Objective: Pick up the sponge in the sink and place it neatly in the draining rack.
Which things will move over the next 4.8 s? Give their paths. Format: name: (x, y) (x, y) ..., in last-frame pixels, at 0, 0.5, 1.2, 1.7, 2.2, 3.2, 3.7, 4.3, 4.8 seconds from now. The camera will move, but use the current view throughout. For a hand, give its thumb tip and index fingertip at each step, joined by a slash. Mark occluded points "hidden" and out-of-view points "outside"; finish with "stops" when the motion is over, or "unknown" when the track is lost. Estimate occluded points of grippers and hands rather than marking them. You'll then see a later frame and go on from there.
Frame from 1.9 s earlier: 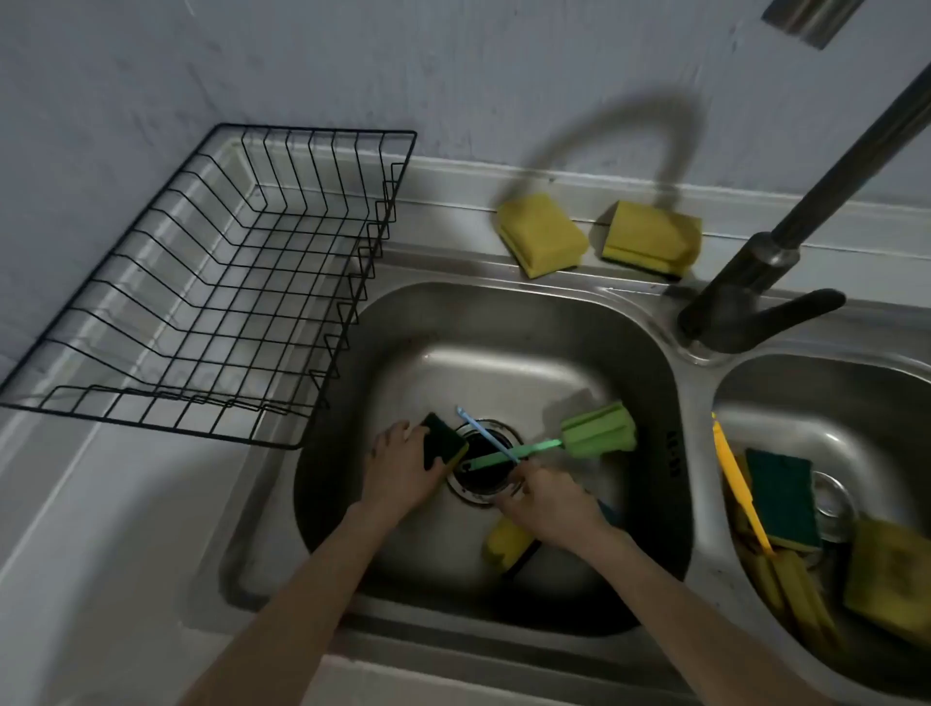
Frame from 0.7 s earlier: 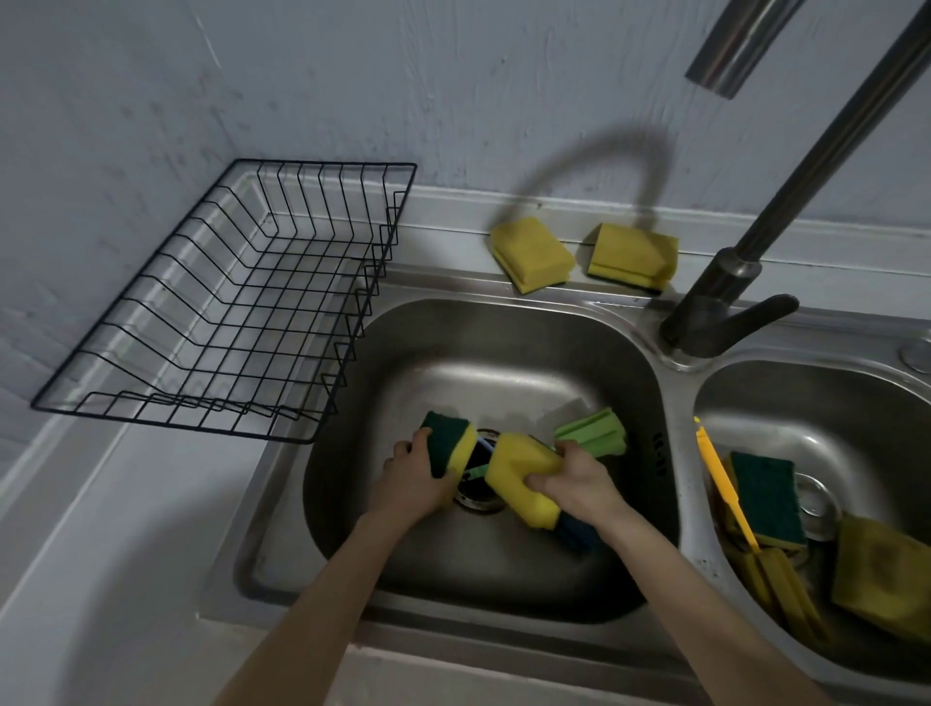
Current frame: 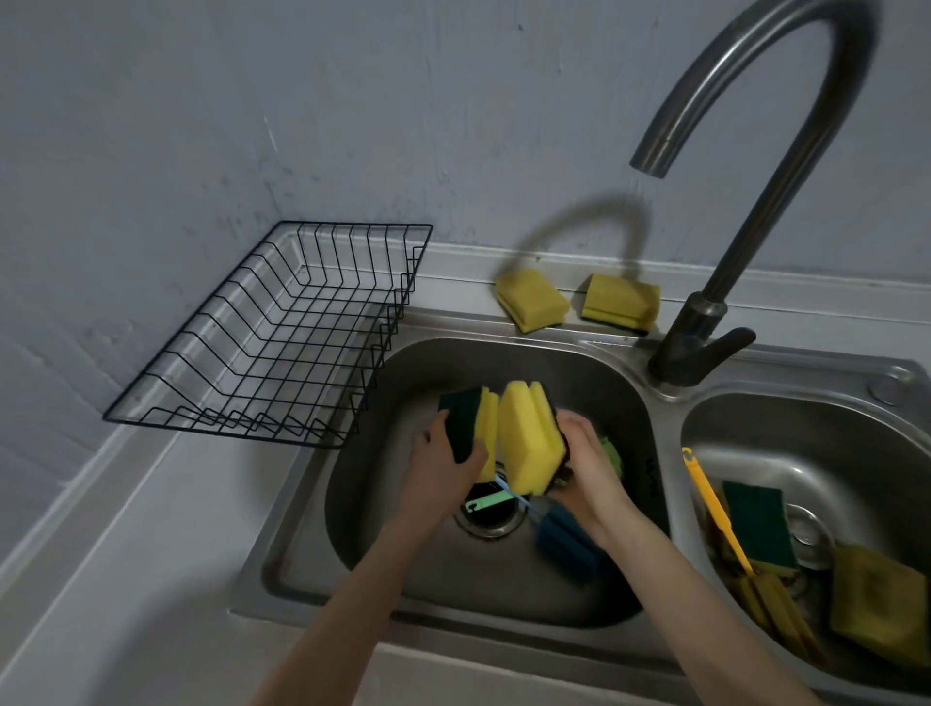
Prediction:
yellow and green sponge: (470, 431) (446, 318) (277, 283) (285, 306) (297, 321) (298, 318) (323, 324) (324, 323) (317, 313)
yellow and green sponge: (532, 437) (523, 326) (353, 264) (331, 247) (327, 278) (311, 277) stops
left hand: (481, 435)/(442, 400) (450, 332)/(408, 274) (248, 286)/(219, 236) (254, 304)/(237, 263) (259, 314)/(260, 284) (262, 313)/(268, 280) (292, 319)/(304, 282) (274, 313)/(297, 285) (292, 291)/(285, 254)
right hand: (553, 411)/(542, 411) (533, 299)/(517, 295) (337, 242)/(354, 228) (305, 236)/(332, 208) (314, 289)/(317, 246) (293, 256)/(296, 230) (314, 305)/(308, 285) (303, 312)/(309, 289) (319, 275)/(323, 248)

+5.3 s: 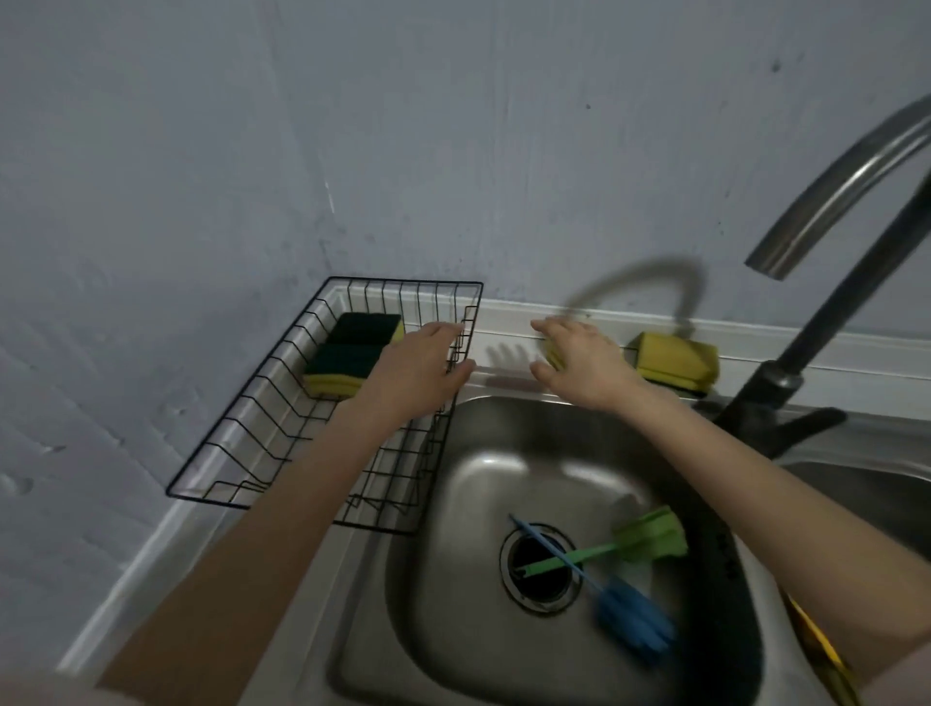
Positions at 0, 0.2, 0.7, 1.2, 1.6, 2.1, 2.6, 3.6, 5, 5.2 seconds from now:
yellow and green sponge: (554, 354) (554, 354) (554, 354) (588, 353) (588, 351) (588, 346) (505, 299) (235, 394) (246, 403) (248, 405)
yellow and green sponge: (676, 362) (676, 362) (669, 360) (667, 364) (666, 364) (629, 339) (593, 344) (353, 384) (335, 405) (335, 404)
left hand: (474, 359)/(461, 318) (534, 365)/(521, 322) (592, 387)/(579, 349) (589, 391)/(601, 343) (581, 381)/(601, 338) (580, 364)/(581, 321) (511, 314)/(488, 263) (202, 391)/(192, 345) (214, 405)/(201, 361) (217, 405)/(204, 362)
right hand: (530, 360)/(530, 315) (596, 373)/(595, 328) (653, 370)/(649, 333) (651, 379)/(648, 330) (656, 377)/(644, 324) (631, 350)/(640, 308) (589, 346)/(606, 289) (331, 385)/(362, 344) (327, 426)/(334, 387) (321, 419)/(332, 374)

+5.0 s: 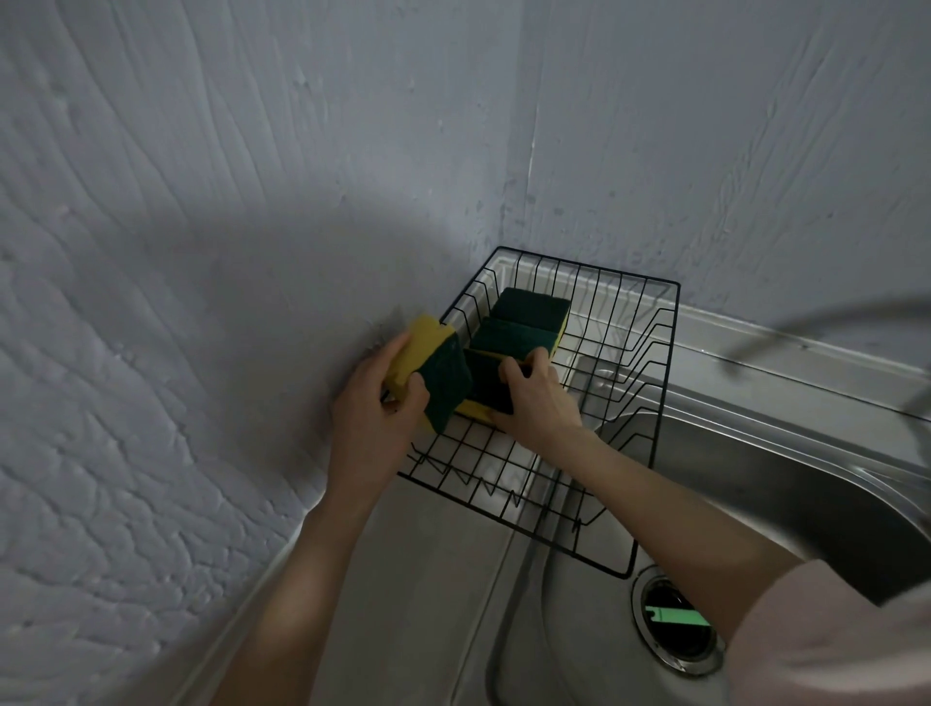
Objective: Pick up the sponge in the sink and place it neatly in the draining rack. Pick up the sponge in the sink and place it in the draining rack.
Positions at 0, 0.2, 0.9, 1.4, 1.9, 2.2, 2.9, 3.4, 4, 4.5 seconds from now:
yellow and green sponge: (431, 373) (433, 375) (473, 419) (472, 436) (473, 435) (484, 438) (473, 446) stops
left hand: (415, 372)/(406, 322) (419, 373)/(410, 323) (443, 413)/(437, 386) (461, 431)/(441, 450) (474, 434)/(461, 437) (474, 425)/(468, 395) (815, 591)/(785, 513) outside outside outside
right hand: (491, 410)/(502, 370) (491, 403)/(505, 356) (479, 460)/(486, 378) (481, 458)/(478, 409) (489, 455)/(482, 416) (513, 443)/(501, 390) (864, 612)/(858, 508) outside outside outside

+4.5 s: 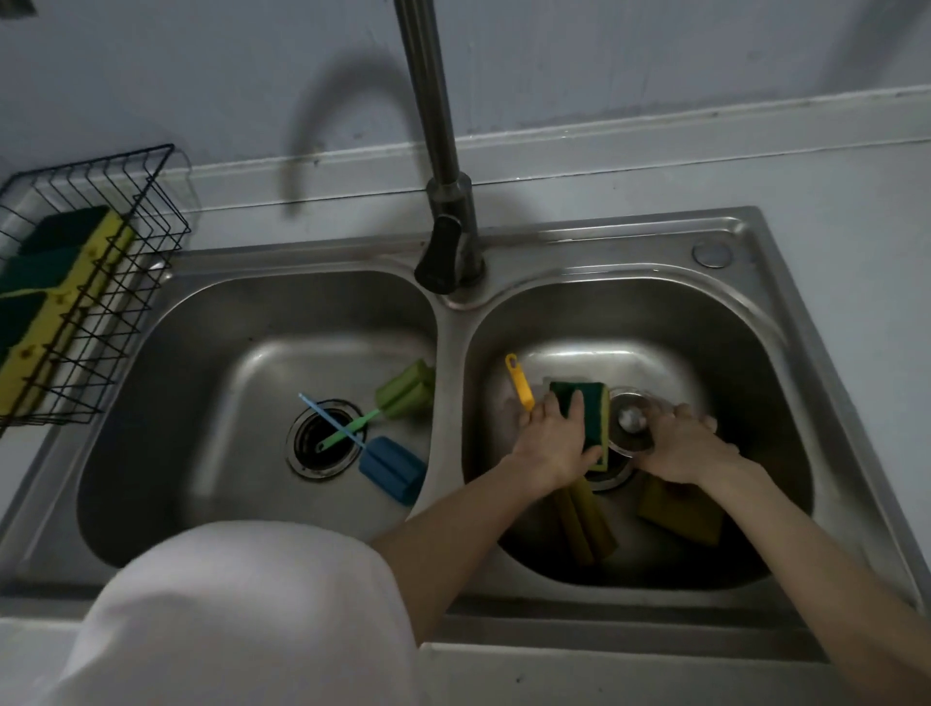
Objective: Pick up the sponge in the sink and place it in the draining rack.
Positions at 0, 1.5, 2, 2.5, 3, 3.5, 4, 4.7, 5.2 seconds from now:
yellow and green sponge: (580, 419) (358, 373) (106, 394) outside outside outside outside outside outside
yellow and green sponge: (681, 504) (437, 404) (138, 388) outside outside outside outside (45, 216) outside
left hand: (598, 447)/(574, 390) (364, 389)/(323, 324) (92, 412)/(55, 346) outside outside outside outside outside outside
right hand: (632, 455)/(642, 403) (420, 361)/(440, 312) (123, 325)/(167, 263) outside outside outside outside (19, 230)/(42, 190) outside

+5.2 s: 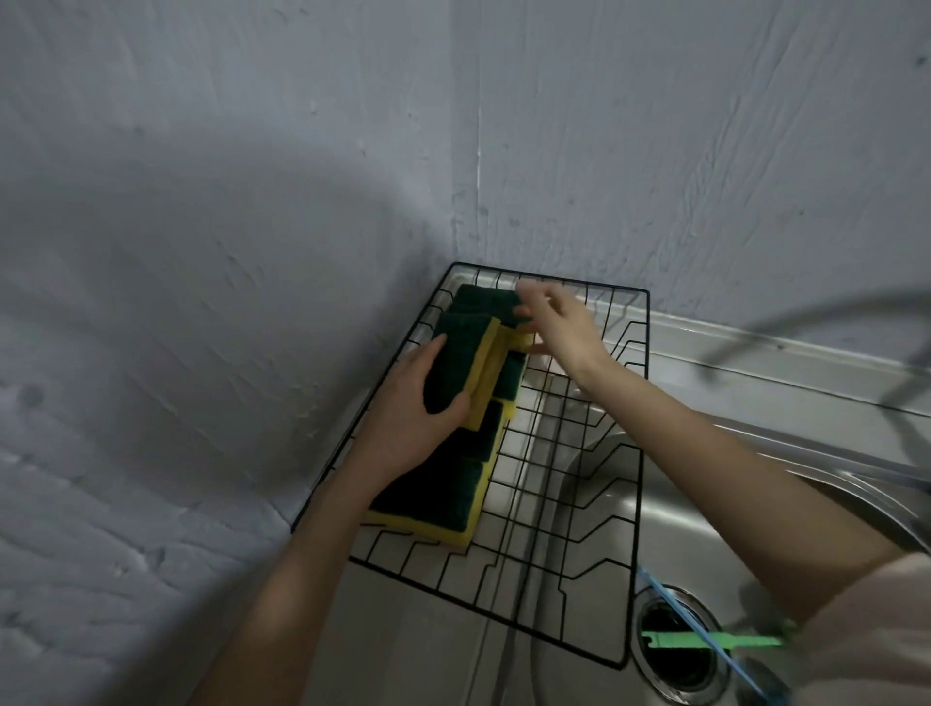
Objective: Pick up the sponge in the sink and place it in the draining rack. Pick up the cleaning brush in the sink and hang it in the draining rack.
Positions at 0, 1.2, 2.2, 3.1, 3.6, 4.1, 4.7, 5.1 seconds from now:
yellow and green sponge: (465, 367) (472, 358) (479, 360) (458, 349) stops
green sponge-head brush: (735, 640) (735, 640) (735, 640) (735, 640) (735, 640) (735, 640) (778, 642) (779, 653)
left hand: (470, 390)/(447, 322) (435, 360)/(444, 329) (438, 368)/(450, 339) (563, 447)/(558, 387) (797, 587)/(778, 525) (795, 638)/(770, 601) (790, 681)/(759, 654) (781, 682)/(767, 665)
right hand: (514, 291)/(514, 296) (501, 353)/(513, 359) (504, 363)/(520, 364) (629, 454)/(616, 400) (850, 595)/(814, 519) (837, 617)/(799, 555) (797, 655)/(766, 603) (789, 661)/(775, 621)

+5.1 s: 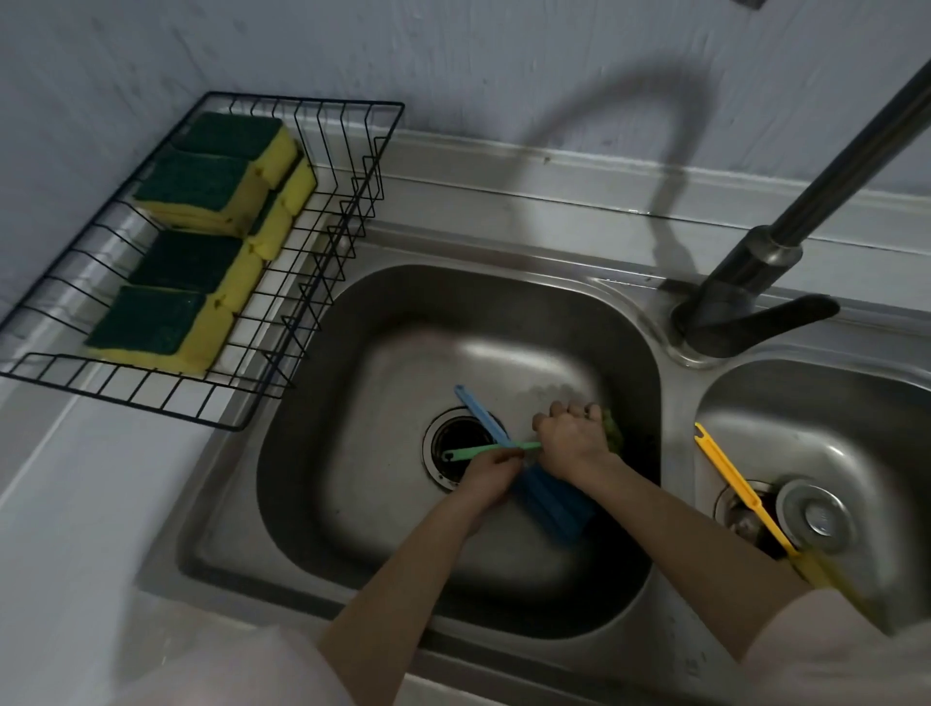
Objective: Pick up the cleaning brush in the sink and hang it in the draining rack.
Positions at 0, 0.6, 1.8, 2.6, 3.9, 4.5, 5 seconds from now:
blue sponge-head brush: (524, 466) (519, 469) (368, 304) (193, 174) (274, 184) (285, 166) (336, 131)
green sponge-head brush: (538, 444) (562, 455) (475, 294) (294, 70) (371, 115) (397, 125) (342, 74)
left hand: (522, 462)/(525, 454) (518, 472)/(515, 461) (331, 311)/(341, 294) (78, 140)/(105, 131) (198, 150)/(215, 142) (215, 132)/(230, 124) (261, 100)/(281, 91)
right hand: (536, 447)/(541, 421) (529, 461)/(534, 435) (446, 316)/(460, 305) (258, 80)/(265, 86) (359, 73)/(374, 94) (385, 93)/(435, 113) outside

